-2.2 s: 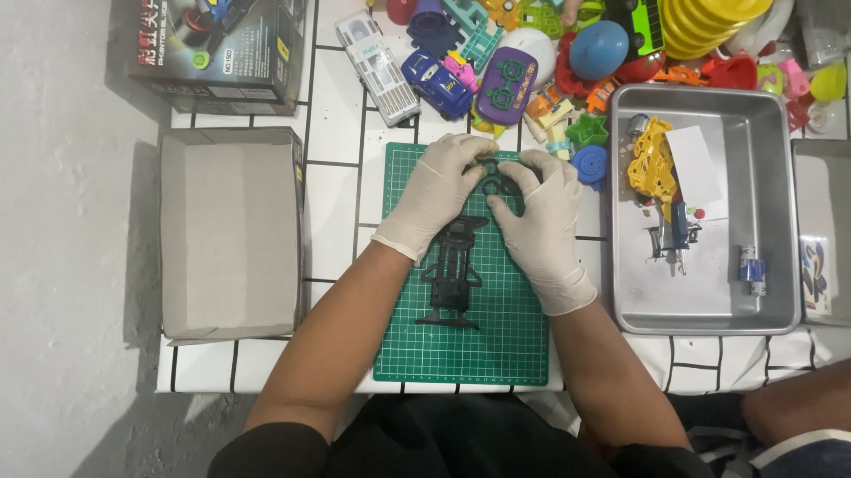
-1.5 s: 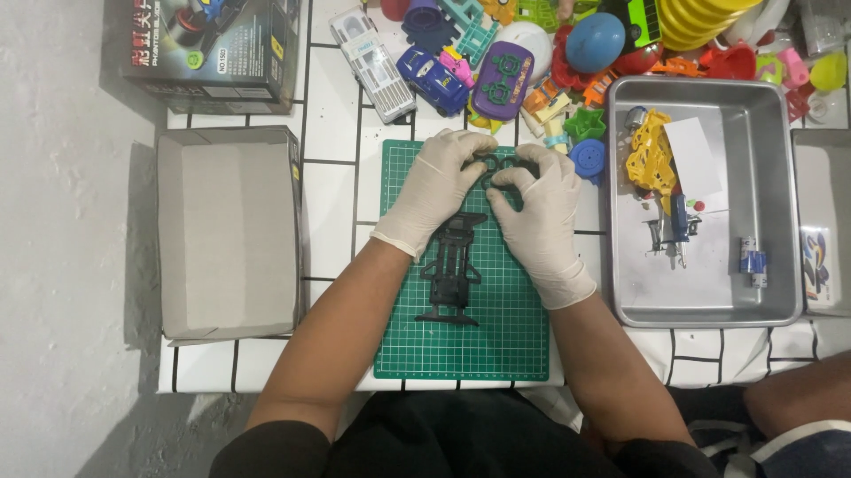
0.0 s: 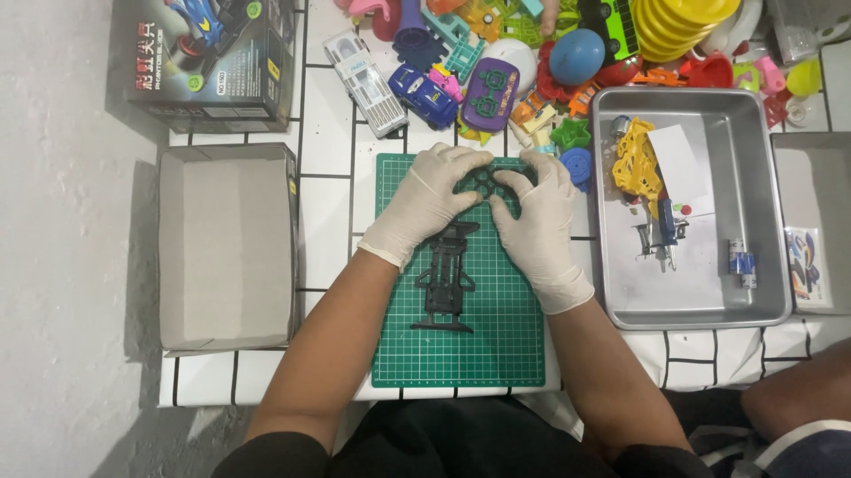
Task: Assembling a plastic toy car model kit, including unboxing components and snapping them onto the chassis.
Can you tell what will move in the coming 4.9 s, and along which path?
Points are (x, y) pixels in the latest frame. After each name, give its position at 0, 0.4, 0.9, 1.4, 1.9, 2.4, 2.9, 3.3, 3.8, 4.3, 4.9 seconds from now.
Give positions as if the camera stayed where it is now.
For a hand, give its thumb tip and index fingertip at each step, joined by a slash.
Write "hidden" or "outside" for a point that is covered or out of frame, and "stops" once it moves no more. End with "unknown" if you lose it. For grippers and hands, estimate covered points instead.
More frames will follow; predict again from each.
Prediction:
yellow car body shell: (637, 162) (637, 162) (637, 162) (637, 162) (637, 162) (637, 162) (637, 162) (637, 162) (637, 162) (635, 157) (657, 169)
left hand: (481, 195)/(492, 159) (483, 193)/(494, 155) (472, 207)/(469, 158) (457, 282)/(453, 222) (459, 275)/(450, 222) (455, 274)/(453, 225) (458, 273)/(453, 222) (463, 277)/(452, 226) (462, 207)/(448, 187) (449, 197)/(447, 175) (456, 218)/(457, 186)
right hand: (498, 198)/(501, 180) (517, 190)/(524, 159) (523, 193)/(529, 159) (528, 190)/(531, 161) (525, 184)/(522, 156) (535, 176)/(531, 154) (527, 173)/(524, 150) (523, 174)/(519, 150) (516, 196)/(516, 167) (623, 199)/(639, 177) (705, 180)/(697, 162)

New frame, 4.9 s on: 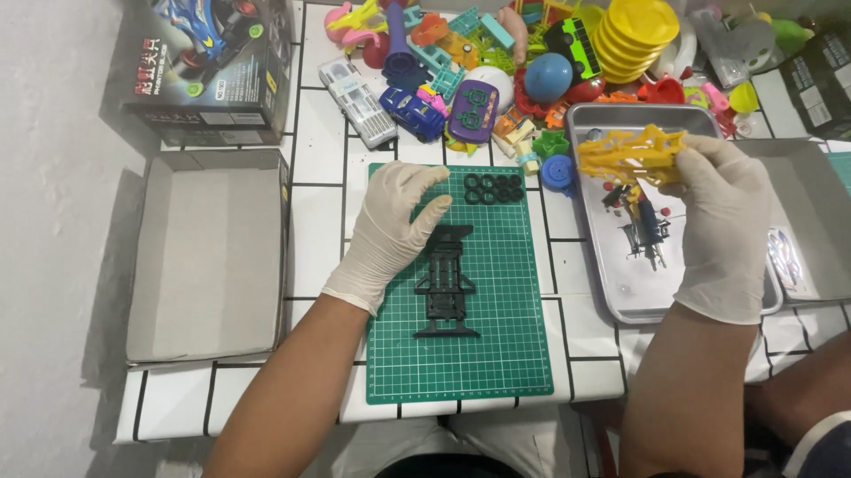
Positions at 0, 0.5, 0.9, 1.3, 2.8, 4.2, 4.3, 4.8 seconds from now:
yellow car body shell: (633, 155) (547, 185) (510, 204) (496, 211) (495, 274) stops
small yellow wing piece: hidden hidden hidden (624, 199) (624, 199) (635, 197) (636, 192) (637, 186)
left hand: (448, 200)/(445, 177) (475, 226)/(461, 164) (468, 224)/(467, 188) (447, 207)/(453, 205) (464, 288)/(454, 218) (472, 247)/(463, 193) (471, 251)/(465, 202) (464, 284)/(461, 221)
right hand: (680, 156)/(669, 141) (602, 175)/(589, 155) (564, 191)/(539, 179) (548, 203)/(524, 221) (483, 278)/(494, 221) (635, 203)/(647, 202) (628, 207)/(636, 203) (643, 198)/(638, 198)

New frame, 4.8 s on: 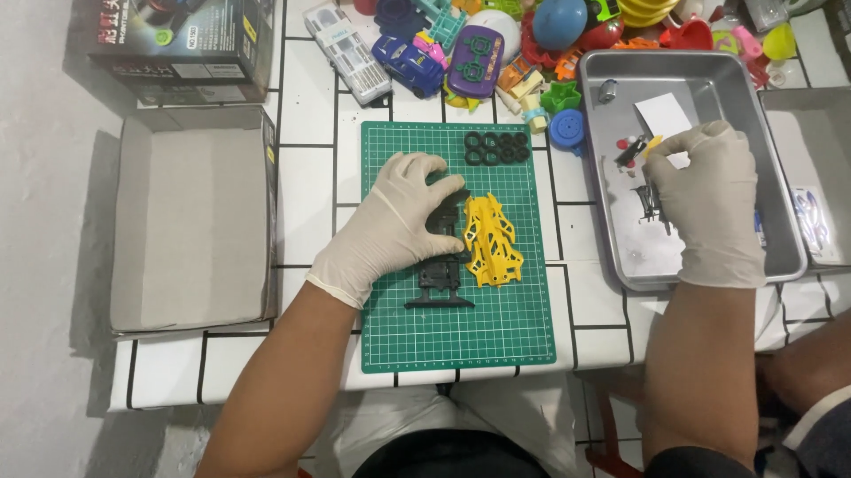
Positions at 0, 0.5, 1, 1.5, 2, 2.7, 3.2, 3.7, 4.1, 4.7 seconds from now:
small yellow wing piece: (653, 145) (522, 216) (526, 229) stops
white paper sheet: (662, 117) (662, 117) (662, 117) (662, 117) (662, 117) (682, 122) (682, 115) stops
left hand: (463, 252)/(460, 184) (470, 253)/(481, 180) (472, 211)/(468, 157) (473, 195)/(467, 152) (464, 189)/(465, 156) (460, 192)/(459, 155) (460, 191)/(458, 156) (464, 193)/(461, 157) (458, 189)/(457, 156) (452, 185)/(454, 154)
right hand: (659, 158)/(654, 159) (530, 233)/(532, 230) (651, 173)/(648, 156) (629, 149)/(626, 148) (724, 140)/(724, 131) (714, 159)/(704, 137) (676, 142)/(688, 128) (682, 170)/(681, 154) (680, 173)/(673, 164) (700, 164)/(690, 158)

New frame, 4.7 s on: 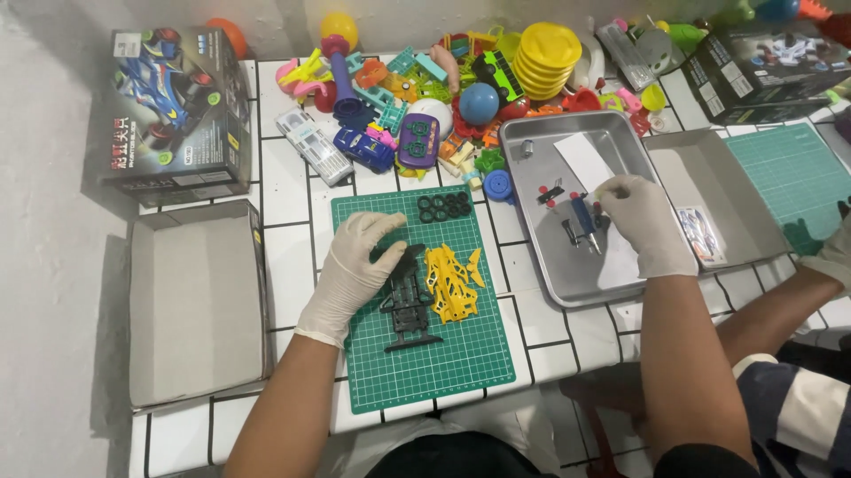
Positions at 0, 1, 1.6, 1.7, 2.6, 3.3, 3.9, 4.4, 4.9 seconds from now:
left hand: (408, 243)/(405, 219) (425, 378)/(423, 358) (431, 384)/(428, 357) (432, 383)/(430, 357) (389, 360)/(387, 338) (389, 351)/(387, 328) (387, 353)/(384, 330) stops
right hand: (605, 199)/(598, 194) (453, 362)/(447, 355) (449, 367)/(448, 357) (448, 365)/(447, 358) (585, 268)/(583, 254) (624, 212)/(624, 214) (612, 218)/(602, 215) (603, 233)/(602, 241) (591, 234)/(594, 238)

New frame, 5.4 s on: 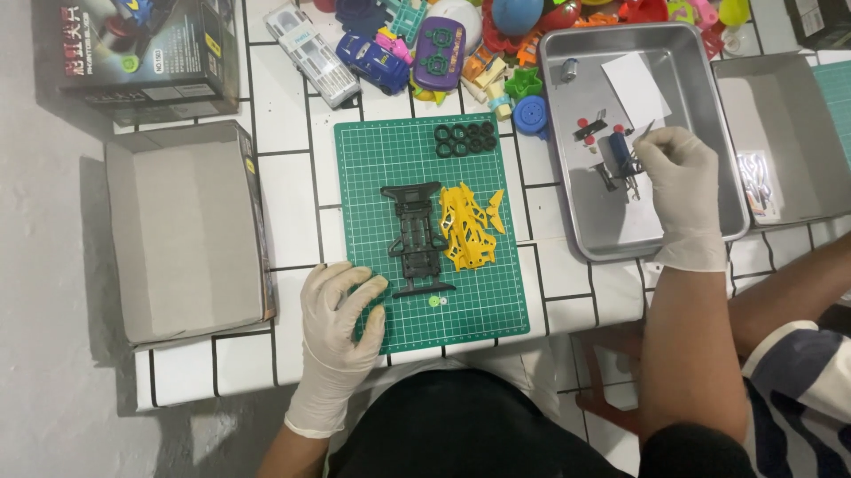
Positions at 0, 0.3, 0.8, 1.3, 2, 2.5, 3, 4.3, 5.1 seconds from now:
pair of thin metal axles: (648, 131) (522, 248) (458, 307) (410, 293) (356, 277) (365, 274) (361, 267) (369, 270) (369, 270)
blue-handled screwdriver: (621, 157) (621, 157) (621, 157) (621, 157) (621, 157) (621, 157) (621, 157) (621, 160) (660, 151)
left hand: (378, 301)/(380, 281) (424, 311)/(404, 268) (474, 347)/(473, 278) (459, 348)/(445, 283) (376, 288)/(351, 239) (383, 284)/(361, 239) (383, 284)/(368, 245) (378, 286)/(360, 246) (382, 284)/(361, 248)
right hand: (640, 147)/(639, 148) (553, 222)/(547, 228) (457, 289)/(448, 289) (436, 304)/(434, 311) (498, 247)/(489, 240) (500, 247)/(491, 244) (502, 246)/(494, 246) (636, 203)/(640, 202) (710, 180)/(714, 185)

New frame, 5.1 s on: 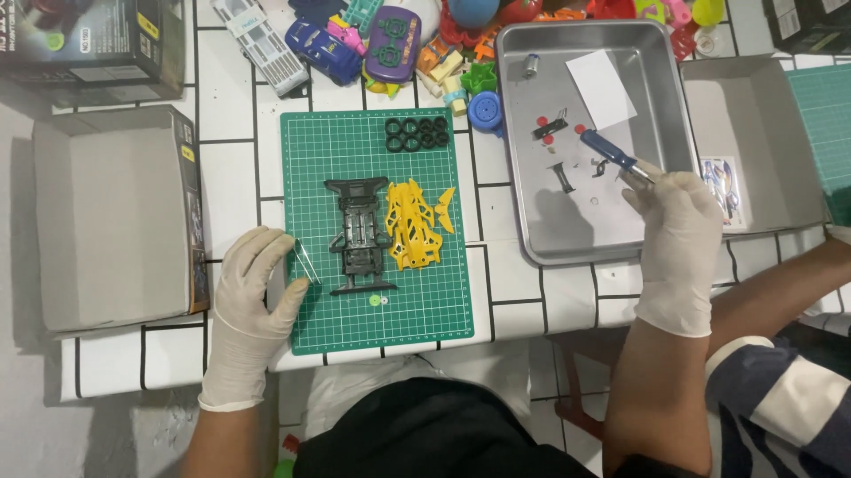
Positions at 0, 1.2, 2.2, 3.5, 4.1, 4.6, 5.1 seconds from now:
small metal contact piece: hidden hidden hidden (535, 211) (386, 303) (395, 300) (397, 304)
left hand: (306, 280)/(289, 242) (300, 288)/(293, 245) (307, 285)/(296, 245) (286, 282)/(283, 242) (286, 271)/(267, 240) (286, 276)/(272, 245) (292, 272)/(281, 242)
right hand: (660, 185)/(661, 190) (651, 173)/(650, 171) (612, 163)/(609, 170) (546, 219)/(540, 216) (398, 310)/(392, 309) (403, 302)/(401, 301) (455, 301)/(446, 283)

